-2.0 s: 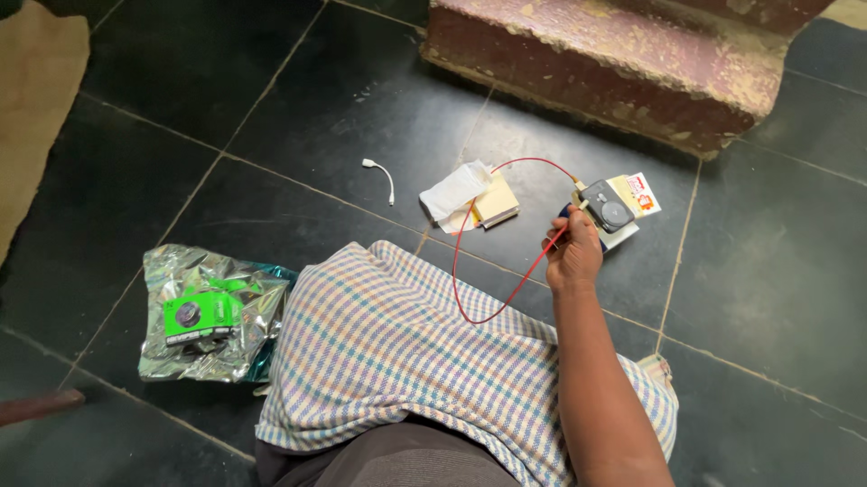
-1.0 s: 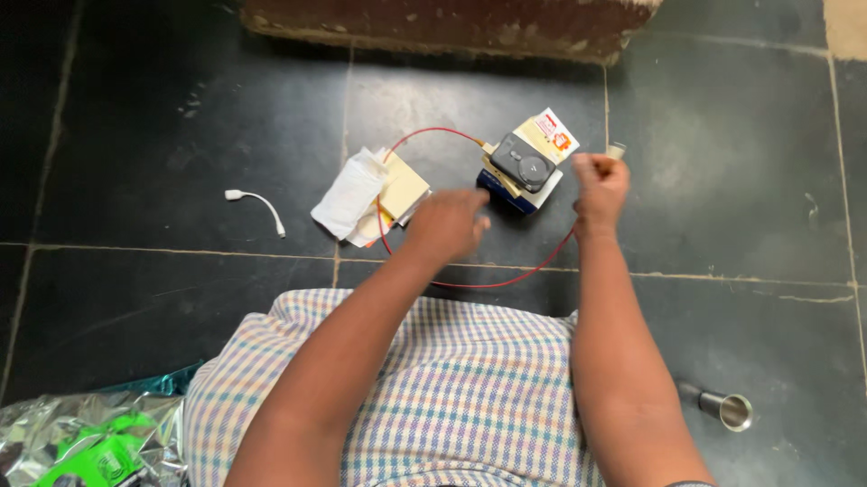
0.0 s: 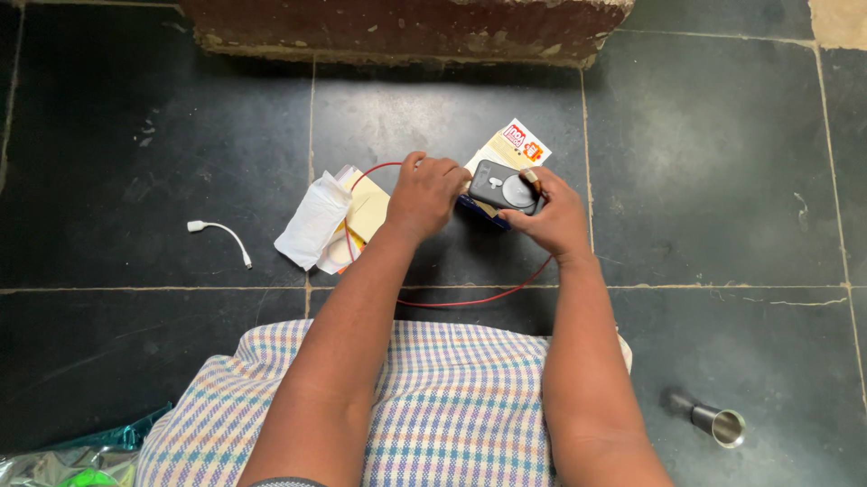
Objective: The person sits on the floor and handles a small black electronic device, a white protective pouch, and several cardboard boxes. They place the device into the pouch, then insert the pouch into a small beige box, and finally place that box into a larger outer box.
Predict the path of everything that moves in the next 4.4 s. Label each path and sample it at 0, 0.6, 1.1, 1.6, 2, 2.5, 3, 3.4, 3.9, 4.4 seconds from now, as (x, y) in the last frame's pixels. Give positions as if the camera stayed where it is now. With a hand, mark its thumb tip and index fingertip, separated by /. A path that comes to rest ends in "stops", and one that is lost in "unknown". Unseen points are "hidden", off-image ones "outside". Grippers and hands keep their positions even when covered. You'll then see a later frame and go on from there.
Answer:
black power bank: (504, 188) (542, 203) (569, 216) (557, 220) (538, 214) (562, 140) (624, 145) (598, 149) (505, 181) (451, 227)
red USB cable: (440, 304) (464, 309) (506, 280) (506, 283) (503, 270) (483, 268) (423, 289) (193, 217) (106, 209) (128, 208)
left hand: (459, 186)/(466, 179) (490, 218)/(486, 207) (505, 235)/(501, 223) (490, 243)/(487, 230) (477, 235)/(466, 220) (463, 233)/(452, 220) (402, 252)/(402, 255) (180, 243)/(157, 244) (216, 347)/(193, 313) (438, 252)/(425, 228)
right hand: (504, 215)/(524, 174) (547, 238)/(560, 182) (573, 257)/(588, 189) (561, 264)/(573, 193) (548, 258)/(557, 190) (583, 198)/(562, 145) (626, 207)/(603, 147) (606, 195)/(582, 156) (526, 202)/(489, 181) (460, 244)/(445, 225)

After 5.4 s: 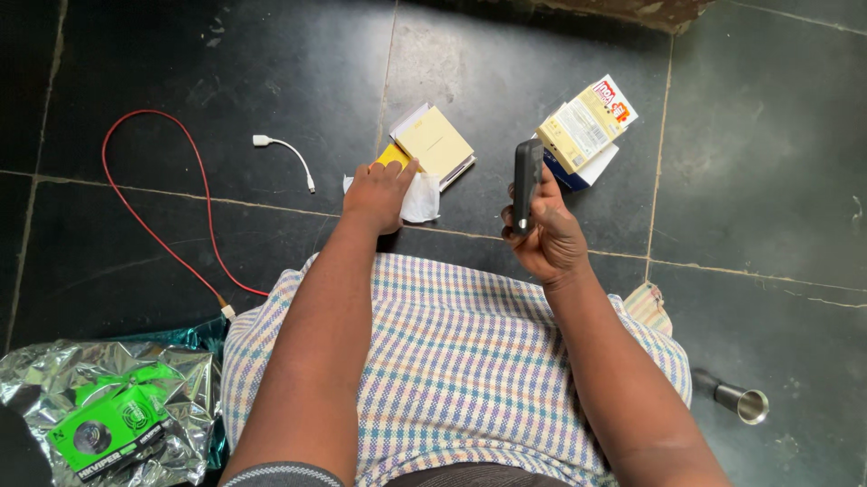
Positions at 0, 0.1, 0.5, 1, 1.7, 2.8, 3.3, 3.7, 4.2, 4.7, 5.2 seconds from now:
black power bank: (527, 185) (523, 186) (498, 196) (486, 226) (487, 233) (483, 224) (472, 227) (505, 199) (488, 201) (482, 200) hidden
white protective pouch: (410, 199) (410, 197) (438, 199) (433, 239) (437, 243) (433, 263) (440, 256) (468, 206) (467, 198) (475, 200) (481, 194)
left hand: (395, 212)/(415, 158) (392, 205)/(415, 157) (413, 217)/(432, 145) (419, 255)/(435, 181) (436, 263)/(459, 187) (460, 243)/(465, 192) (470, 233)/(467, 185) (407, 145)/(417, 141) (450, 183)/(453, 172) (447, 190)/(459, 169) (438, 204)/(462, 160)
right hand: (536, 206)/(528, 161) (529, 205)/(524, 157) (498, 212)/(511, 167) (488, 234)/(488, 196) (490, 240)/(486, 207) (499, 204)/(485, 188) (490, 209)/(479, 194) (539, 181)/(518, 177) (545, 186)/(516, 180) (529, 196)/(526, 176) (526, 198)/(514, 189)

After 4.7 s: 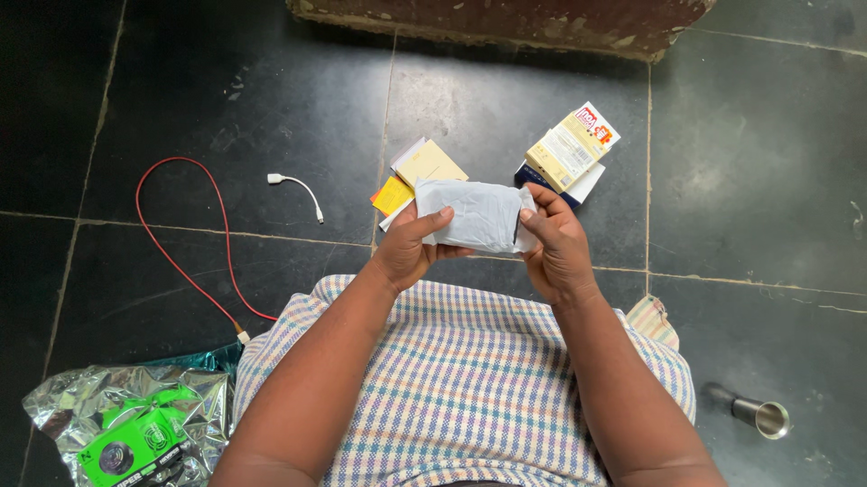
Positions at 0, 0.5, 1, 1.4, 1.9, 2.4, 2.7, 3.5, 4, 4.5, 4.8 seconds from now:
white protective pouch: (474, 216) (479, 210) (490, 214) (502, 212) (514, 218) (520, 216) (507, 188) (484, 234) (484, 245) (487, 249) (490, 251)
left hand: (449, 209)/(460, 189) (440, 223)/(461, 180) (457, 213)/(468, 202) (468, 218)/(469, 206) (478, 231)/(486, 209) (479, 233)/(479, 207) (469, 222)/(466, 197) (470, 213)/(473, 213) (469, 209)/(472, 212) (464, 225)/(476, 213) (458, 224)/(478, 197)
right hand: (526, 210)/(523, 191) (525, 213)/(513, 204) (530, 215)/(525, 201) (549, 202)/(543, 192) (564, 209)/(561, 198) (568, 205)/(571, 196) (599, 238)/(591, 178) (497, 226)/(493, 211) (510, 218)/(504, 214) (526, 236)/(522, 233) (531, 237)/(528, 238)

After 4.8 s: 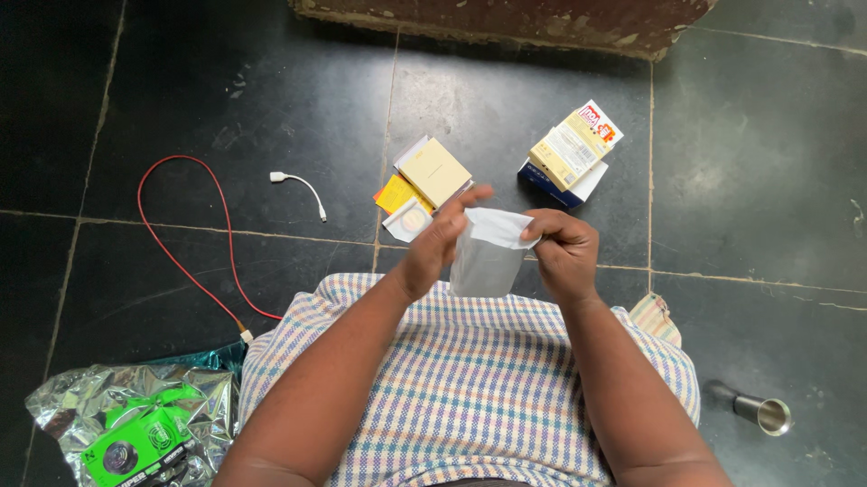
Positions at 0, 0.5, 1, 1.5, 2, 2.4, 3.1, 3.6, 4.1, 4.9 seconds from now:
white protective pouch: (490, 250) (485, 232) (479, 231) (487, 229) stops
left hand: (458, 223)/(478, 197) (492, 236)/(488, 217) (481, 215)/(484, 217) (482, 218)/(488, 210) (468, 210)/(494, 215) (460, 210)/(487, 220) (478, 226)/(480, 220) (481, 226)/(481, 221) (474, 224)/(477, 226) (472, 223)/(478, 220)
right hand: (531, 236)/(528, 236) (524, 231)/(520, 234) (511, 239)/(506, 240) (497, 229)/(488, 221) (512, 218)/(498, 211) (517, 218)/(502, 210) (511, 217)/(509, 197) (506, 217)/(498, 201) (519, 219)/(499, 210) (515, 221)/(501, 209)

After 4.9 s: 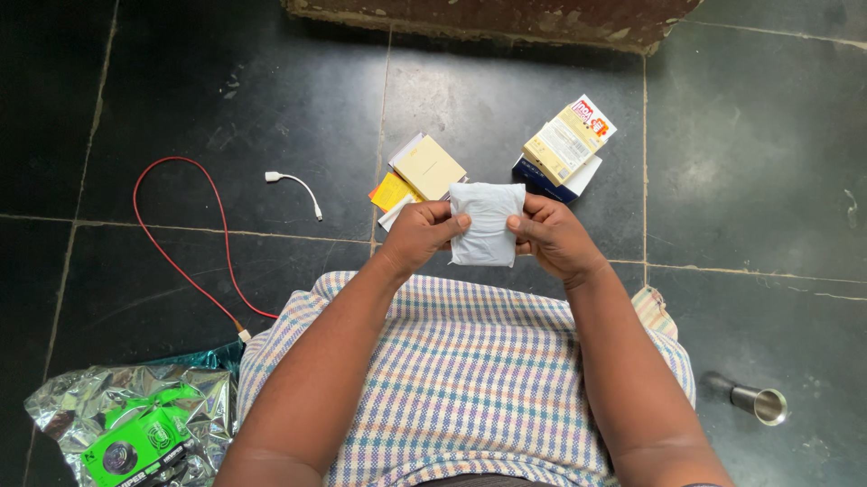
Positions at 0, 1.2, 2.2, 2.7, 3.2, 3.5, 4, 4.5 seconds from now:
white protective pouch: (485, 223) (644, 162) (677, 160) (565, 162) (584, 163) (545, 211) (533, 271) (513, 271)
small beige box: (427, 166) (427, 166) (427, 166) (430, 162) (450, 182) (459, 217) (457, 209) (455, 196)
navy and white box: (558, 184) (558, 184) (597, 158) (553, 186) stops
left hand: (468, 218)/(474, 215) (538, 192)/(512, 143) (575, 181)/(538, 116) (451, 197)/(405, 140) (450, 181)/(444, 176) (461, 223)/(450, 221) (431, 198)/(422, 206) (424, 192)/(425, 207)
right hand: (510, 216)/(496, 204) (670, 174)/(679, 163) (706, 173)/(695, 153) (596, 164)/(596, 147) (614, 167)/(601, 148) (570, 193)/(551, 160) (539, 217)/(501, 213) (508, 229)/(503, 197)

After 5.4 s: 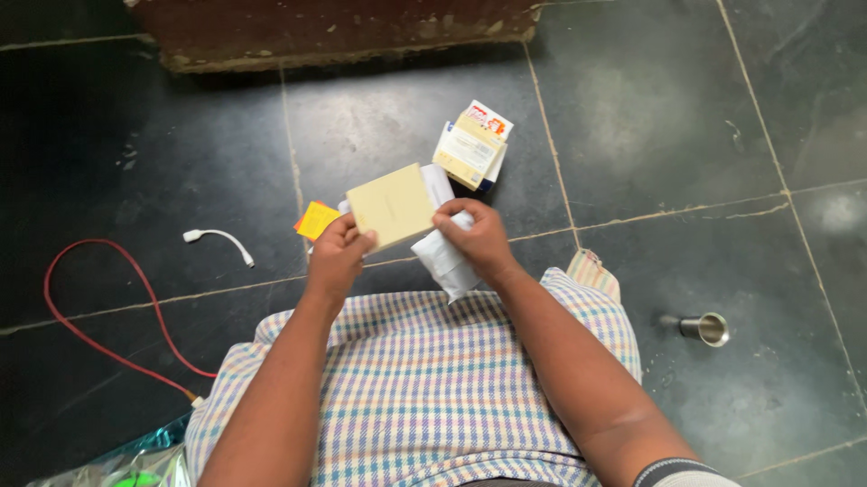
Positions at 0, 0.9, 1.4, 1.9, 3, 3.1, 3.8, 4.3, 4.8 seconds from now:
white protective pouch: (447, 261) (457, 248) (436, 257) (426, 265) (420, 275) (424, 277) (478, 207) (422, 221) (425, 218)
small beige box: (393, 206) (396, 192) (398, 204) (390, 220) (369, 261) (371, 263) (377, 291) (383, 296) (381, 288)
left hand: (370, 234)/(371, 216) (383, 235)/(360, 200) (390, 234)/(371, 213) (386, 230)/(336, 192) (354, 218)/(368, 211) (355, 218)/(367, 210) (382, 241)/(377, 239) (388, 240)/(386, 239) (385, 236)/(381, 232)
right hand: (436, 220)/(438, 217) (463, 197)/(457, 199) (437, 234)/(446, 227) (413, 257)/(431, 249) (408, 264)/(417, 255) (415, 256)/(421, 251) (493, 173)/(474, 167) (437, 213)/(434, 197) (438, 214)/(451, 197)

